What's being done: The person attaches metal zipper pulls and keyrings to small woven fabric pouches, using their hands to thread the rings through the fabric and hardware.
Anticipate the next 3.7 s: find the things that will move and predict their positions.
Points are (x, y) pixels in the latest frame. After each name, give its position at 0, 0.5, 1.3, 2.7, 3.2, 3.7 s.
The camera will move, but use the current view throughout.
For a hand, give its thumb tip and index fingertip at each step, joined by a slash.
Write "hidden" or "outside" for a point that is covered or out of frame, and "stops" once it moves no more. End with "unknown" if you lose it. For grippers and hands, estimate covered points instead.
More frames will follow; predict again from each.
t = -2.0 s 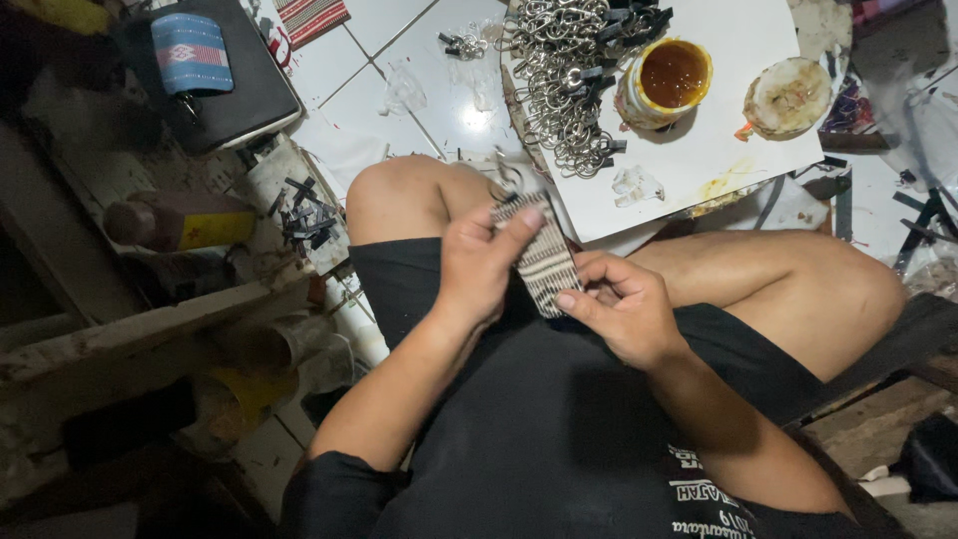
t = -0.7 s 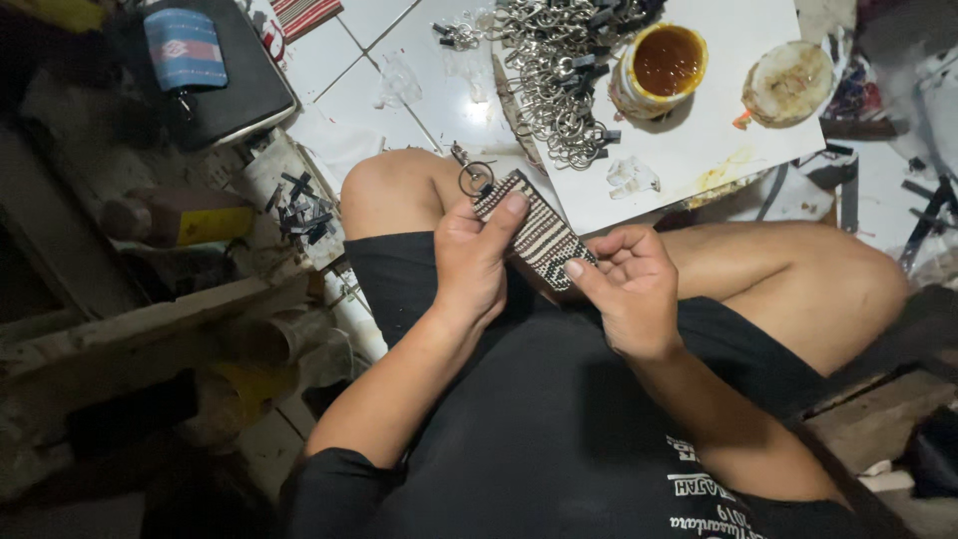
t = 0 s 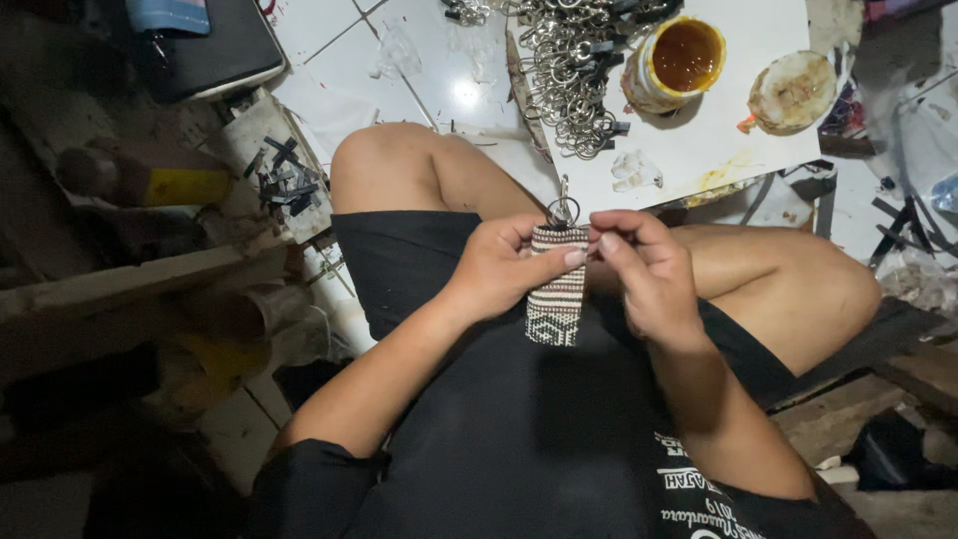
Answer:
brown and white striped woven pouch: (557, 284) (561, 301) (564, 316) (560, 308) (561, 274) (583, 255)
metal keyring with clasp and black tab: (563, 208) (574, 225) (573, 254) (583, 236) (599, 225) (618, 223)
left hand: (587, 255)/(578, 230) (583, 277)/(570, 229) (567, 278)/(561, 271) (572, 273)/(566, 248) (585, 298)/(571, 215) (573, 270)/(590, 211)
right hand: (606, 238)/(598, 219) (585, 253)/(586, 246) (568, 284)/(577, 277) (578, 252)/(583, 240) (580, 235)/(595, 228) (603, 224)/(618, 217)

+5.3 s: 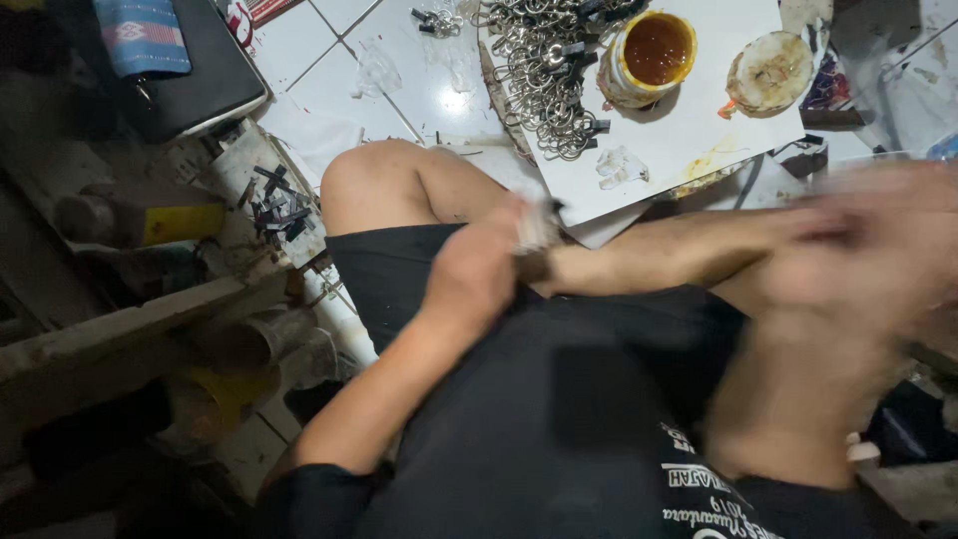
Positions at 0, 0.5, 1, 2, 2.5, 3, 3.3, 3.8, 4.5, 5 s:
brown and white striped woven pouch: (536, 229) (596, 306) (596, 308) (593, 308) (595, 302) (595, 327) (595, 329) (592, 334) (586, 329) (586, 327)
metal keyring with clasp and black tab: hidden (669, 239) (633, 245) (623, 256) (622, 234) (590, 228) (584, 233) (577, 236) (604, 234) (603, 237)
left hand: (513, 265)/(533, 226) (562, 292)/(583, 265) (565, 290)/(597, 267) (567, 276)/(575, 246) (557, 266)/(562, 224) (579, 284)/(584, 256) (576, 286)/(578, 271) (578, 284)/(579, 278) (563, 290)/(563, 264) (563, 284)/(564, 260)
right hand: (807, 242)/(817, 226) (657, 255)/(662, 229) (620, 253)/(621, 232) (612, 271)/(606, 256) (633, 223)/(610, 208) (599, 258)/(600, 269) (597, 267)/(598, 276) (591, 266)/(588, 274) (601, 261)/(591, 182) (601, 255)/(594, 222)

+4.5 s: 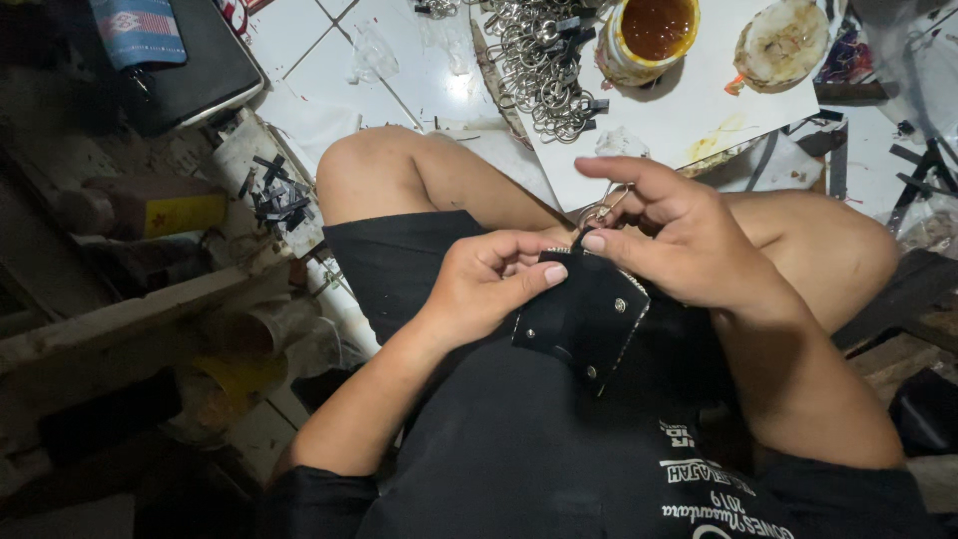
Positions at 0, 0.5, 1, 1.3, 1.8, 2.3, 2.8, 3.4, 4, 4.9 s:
metal keyring with clasp and black tab: (597, 216) (596, 219) (595, 222) (576, 211) (576, 196) (589, 215) (585, 224) (589, 215) (584, 221) (578, 233)
left hand: (557, 274)/(558, 248) (556, 268)/(558, 243) (561, 261)/(578, 245) (560, 263)/(567, 256) (561, 268)/(566, 257) (561, 272)/(557, 228) (560, 271)/(557, 226) (547, 259)/(545, 245) (552, 254)/(550, 244) (562, 267)/(563, 252)
right hand: (595, 244)/(584, 161) (594, 238)/(587, 204) (598, 213)/(577, 198) (579, 246)/(574, 252) (582, 235)/(576, 236) (592, 233)/(573, 188) (584, 240)/(573, 222) (581, 237)/(569, 216) (577, 235)/(568, 217) (581, 242)/(570, 222)

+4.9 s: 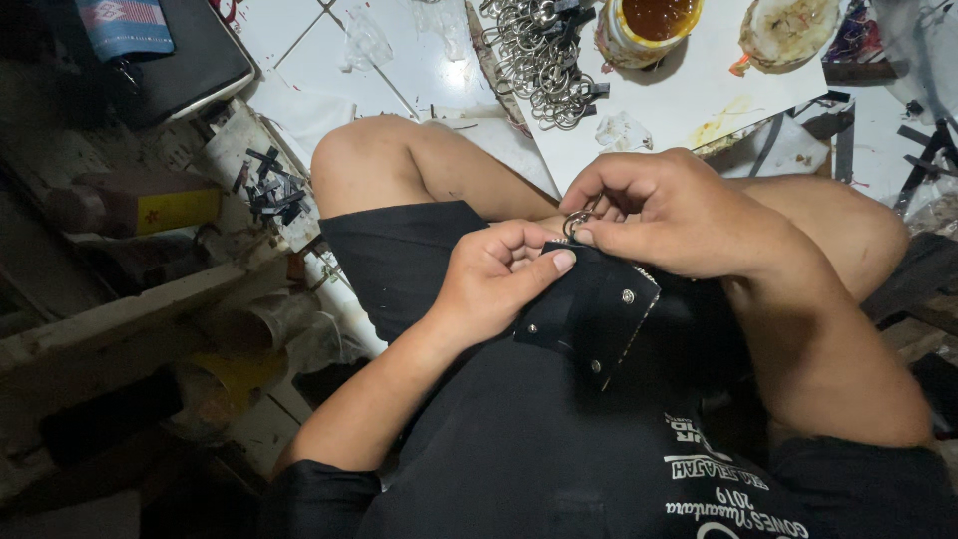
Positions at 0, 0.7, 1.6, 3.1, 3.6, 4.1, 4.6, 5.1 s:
brown and white striped woven pouch: (587, 307) (585, 311) (576, 278) (583, 295) (589, 297) (591, 296) (573, 222) (565, 255)
metal keyring with clasp and black tab: (578, 223) (570, 230) (554, 200) (564, 212) (573, 212) (578, 214) (537, 169) (555, 167)
left hand: (562, 258)/(563, 243) (564, 260)/(566, 249) (541, 238)/(543, 226) (552, 246)/(554, 244) (557, 249)/(557, 249) (559, 246)/(559, 239) (538, 198)/(530, 181) (563, 232)/(555, 165)
right hand: (582, 232)/(570, 212) (580, 238)/(559, 224) (586, 212)/(570, 205) (570, 220)/(575, 230) (581, 218)/(584, 231) (587, 249)/(579, 236) (594, 236)/(596, 177) (562, 215)/(569, 164)

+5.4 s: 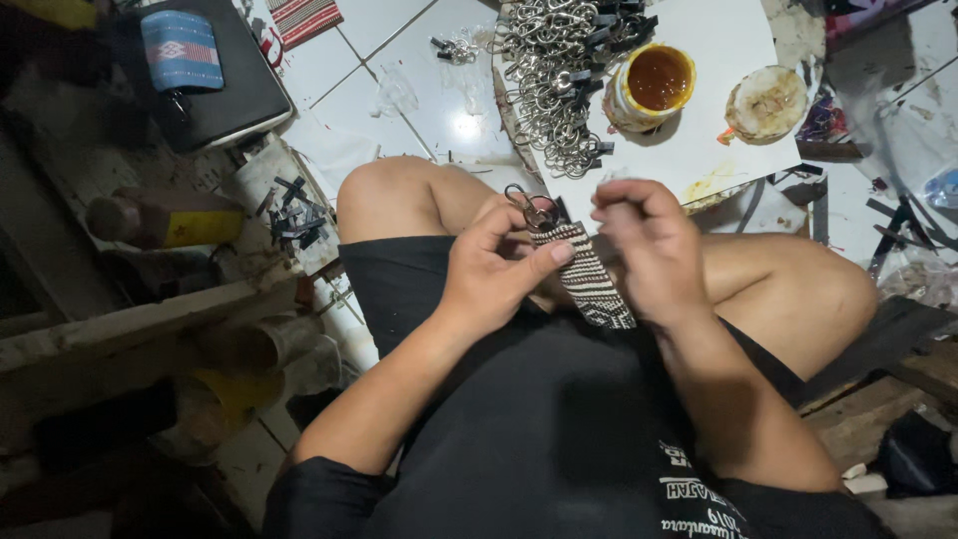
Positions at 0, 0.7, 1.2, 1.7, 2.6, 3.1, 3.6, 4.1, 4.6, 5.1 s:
brown and white striped woven pouch: (578, 274) (562, 277) (563, 277) (563, 281) (567, 311) (547, 268) (549, 280) (520, 269) (486, 309) (486, 395)
metal keyring with clasp and black tab: (534, 208) (562, 204) (552, 201) (549, 200) (581, 233) (513, 197) (518, 210) (487, 197) (427, 248) (388, 328)
left hand: (569, 253)/(543, 241) (562, 250)/(557, 207) (555, 241)/(563, 209) (553, 239)/(568, 225) (574, 270)/(583, 269) (530, 240)/(548, 210) (548, 248)/(553, 226) (512, 224)/(516, 222) (467, 282)/(477, 266) (425, 362)/(439, 335)
right hand: (608, 216)/(602, 191) (586, 251)/(592, 237) (573, 258)/(592, 252) (567, 261)/(590, 258) (579, 238)/(582, 250) (555, 286)/(576, 280) (558, 285)/(577, 288) (538, 305)/(557, 306) (515, 345)/(540, 352) (502, 438)/(513, 434)

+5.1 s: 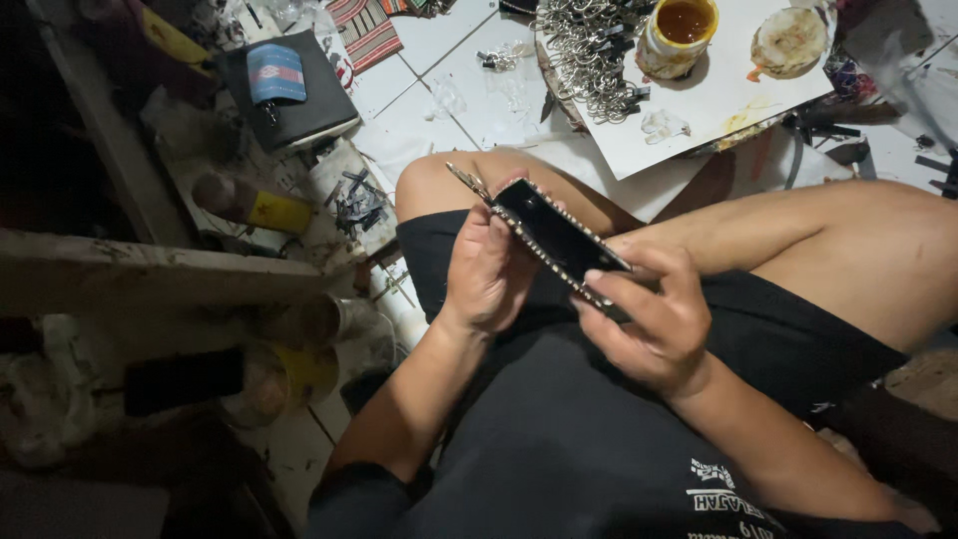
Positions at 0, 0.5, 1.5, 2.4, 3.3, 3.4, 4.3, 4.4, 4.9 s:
brown and white striped woven pouch: (561, 244) (560, 256) (614, 147) (607, 122) (605, 102) (606, 101) (592, 144) (592, 153) (623, 209)
metal keyring with clasp and black tab: (472, 181) (484, 182) (596, 76) (581, 57) (526, 61) (527, 61) (585, 76) (586, 84) (632, 143)
left hand: (504, 214)/(515, 192) (508, 223)/(528, 206) (621, 112)/(601, 96) (608, 84)/(592, 71) (577, 100)/(577, 69) (575, 100)/(575, 69) (585, 98)/(588, 95) (585, 107)/(587, 103) (630, 176)/(628, 169)
right hand: (577, 295)/(590, 276) (583, 311)/(591, 295) (615, 189)/(623, 176) (615, 163)/(630, 158) (642, 101)/(641, 99) (643, 100)/(642, 98) (594, 183)/(591, 180) (597, 184)/(596, 178) (632, 135)/(638, 145)

